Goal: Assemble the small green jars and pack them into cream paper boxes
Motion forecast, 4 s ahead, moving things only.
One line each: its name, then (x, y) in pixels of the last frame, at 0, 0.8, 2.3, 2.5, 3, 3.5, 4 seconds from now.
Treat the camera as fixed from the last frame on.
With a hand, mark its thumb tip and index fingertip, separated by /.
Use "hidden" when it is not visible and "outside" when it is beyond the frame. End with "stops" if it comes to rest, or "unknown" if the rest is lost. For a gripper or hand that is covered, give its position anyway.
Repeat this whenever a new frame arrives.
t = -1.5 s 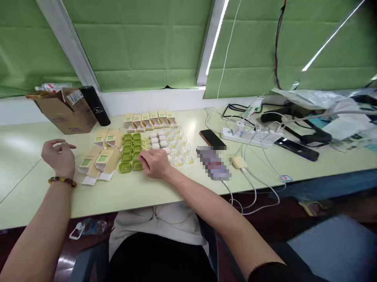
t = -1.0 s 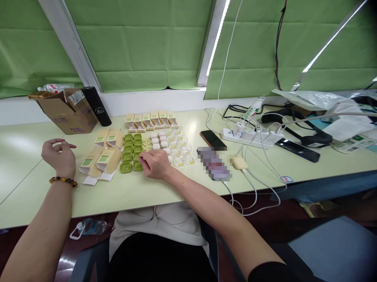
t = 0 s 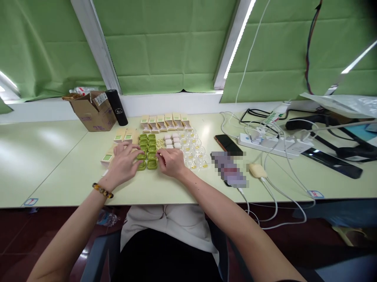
small green jar base: (152, 164) (149, 153) (142, 134) (146, 135) (148, 137) (145, 134) (149, 139)
left hand: (141, 159)/(143, 155) (153, 154)/(151, 154) (147, 138)/(138, 128) (149, 141)/(142, 129) (152, 142)/(143, 130) (145, 138)/(140, 128) (149, 141)/(147, 130)
right hand: (158, 154)/(159, 156) (166, 146)/(165, 149) (161, 159)/(161, 159) (160, 159)/(160, 160) (160, 158)/(160, 160) (163, 156)/(161, 157) (162, 144)/(164, 144)

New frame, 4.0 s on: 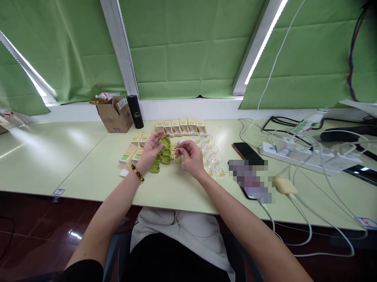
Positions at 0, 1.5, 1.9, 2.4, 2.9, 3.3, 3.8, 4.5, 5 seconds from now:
small green jar base: (166, 142) (173, 148) stops
left hand: (165, 144)/(164, 134) (171, 149)/(176, 143) (172, 151)/(176, 145) (173, 152)/(177, 147) (172, 151)/(175, 148) (172, 148)/(171, 142) (169, 147)/(169, 147) (172, 148)/(170, 149) (172, 148)/(169, 149)
right hand: (179, 147)/(180, 148) (180, 148)/(178, 146) (178, 150)/(174, 150) (177, 151)/(174, 154) (177, 153)/(173, 152) (173, 155)/(174, 140) stops

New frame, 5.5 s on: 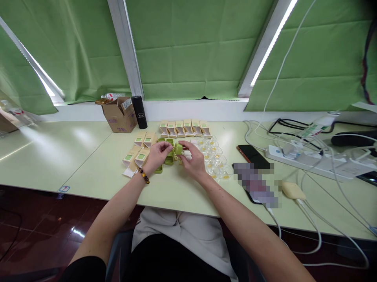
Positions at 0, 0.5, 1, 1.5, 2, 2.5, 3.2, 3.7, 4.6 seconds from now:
left hand: (176, 147)/(172, 149) (171, 144)/(169, 145) (174, 150)/(173, 139) (177, 154)/(178, 142) (178, 154)/(178, 143) (178, 153)/(177, 142) (178, 153)/(178, 142) (173, 146)/(172, 146) (169, 144)/(170, 146)
right hand: (178, 153)/(179, 143) (180, 152)/(180, 142) (182, 151)/(183, 138) (181, 154)/(177, 149) (181, 154)/(174, 149) (181, 154)/(176, 151) (181, 154)/(175, 148) (181, 154)/(179, 141) (176, 153)/(178, 143)

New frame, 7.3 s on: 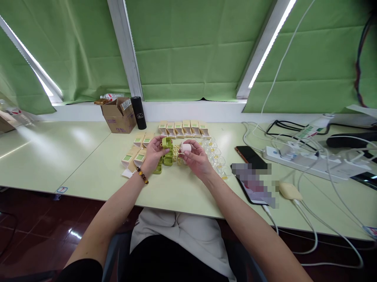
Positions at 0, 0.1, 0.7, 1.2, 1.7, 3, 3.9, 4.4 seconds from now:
small green jar base: (167, 143) (167, 143) (170, 145) (172, 148) stops
pale pink cylindrical insert: (186, 148) (185, 149) (183, 147) (180, 148) (180, 150) (179, 148) (175, 149) (176, 151)
left hand: (171, 150)/(164, 138) (172, 151)/(165, 138) (174, 153)/(168, 140) (176, 155)/(173, 143) (175, 156)/(175, 145) (177, 155)/(176, 142) (176, 148)/(176, 145) (178, 151)/(180, 148)
right hand: (184, 152)/(186, 144) (183, 153)/(185, 144) (182, 149)/(184, 142) (179, 150)/(181, 145) (179, 150)/(179, 146) (179, 149)/(178, 146) (177, 155)/(175, 145) (178, 154)/(174, 146)

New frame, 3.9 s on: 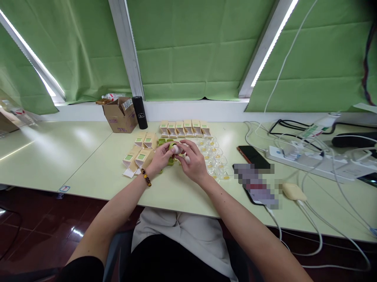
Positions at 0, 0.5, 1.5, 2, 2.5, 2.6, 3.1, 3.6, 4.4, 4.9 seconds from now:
small green jar base: (173, 148) (174, 150) (173, 148) (174, 149) (173, 149) (173, 149) (174, 149) (177, 146) (169, 142) (167, 142)
pale pink cylindrical insert: (176, 149) (178, 150) (176, 150) (176, 150) (176, 151) (176, 151) (178, 149) (182, 145) (172, 139) (171, 139)
left hand: (177, 147)/(178, 145) (179, 151)/(182, 148) (178, 149)/(179, 144) (181, 151)/(181, 147) (180, 151)/(180, 149) (179, 151)/(180, 149) (177, 150)/(180, 150) (179, 154)/(175, 141) (167, 140)/(169, 142) (166, 139)/(168, 141)
right hand: (178, 154)/(176, 144) (179, 154)/(175, 145) (178, 154)/(174, 144) (179, 155)/(175, 143) (178, 154)/(174, 144) (178, 154)/(174, 144) (178, 154)/(178, 142) (177, 149)/(186, 143) (207, 151)/(203, 151) (229, 174)/(226, 177)

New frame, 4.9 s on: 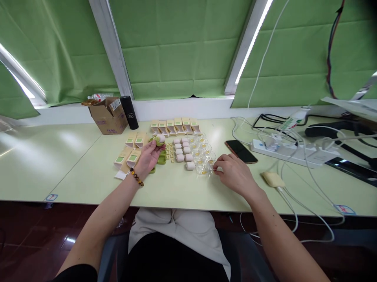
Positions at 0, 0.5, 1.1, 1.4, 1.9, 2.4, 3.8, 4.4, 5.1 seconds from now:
small green jar base: (158, 142) (157, 141) (152, 142) (150, 142) (150, 140) (156, 138) (168, 143) stops
pale pink cylindrical insert: (161, 139) (160, 138) (153, 137) (151, 137) (153, 135) (161, 138) (173, 145) hidden hidden
clear plastic jar cover: (214, 168) (186, 143) (172, 142) (167, 147) (165, 148) (169, 145) (174, 146) (170, 147) (167, 147)
left hand: (156, 139)/(159, 141) (155, 138)/(157, 140) (149, 137)/(151, 139) (149, 138)/(150, 140) (151, 140)/(150, 138) (158, 142)/(154, 134) (166, 147)/(160, 137) (168, 149)/(165, 140) (165, 146)/(162, 139)
right hand: (218, 169)/(216, 172) (190, 146)/(192, 147) (174, 139)/(176, 137) (166, 150)/(167, 141) (165, 152)/(165, 139) (170, 143)/(173, 141) (172, 143)/(175, 139) (168, 146)/(171, 140) (163, 153)/(167, 135)

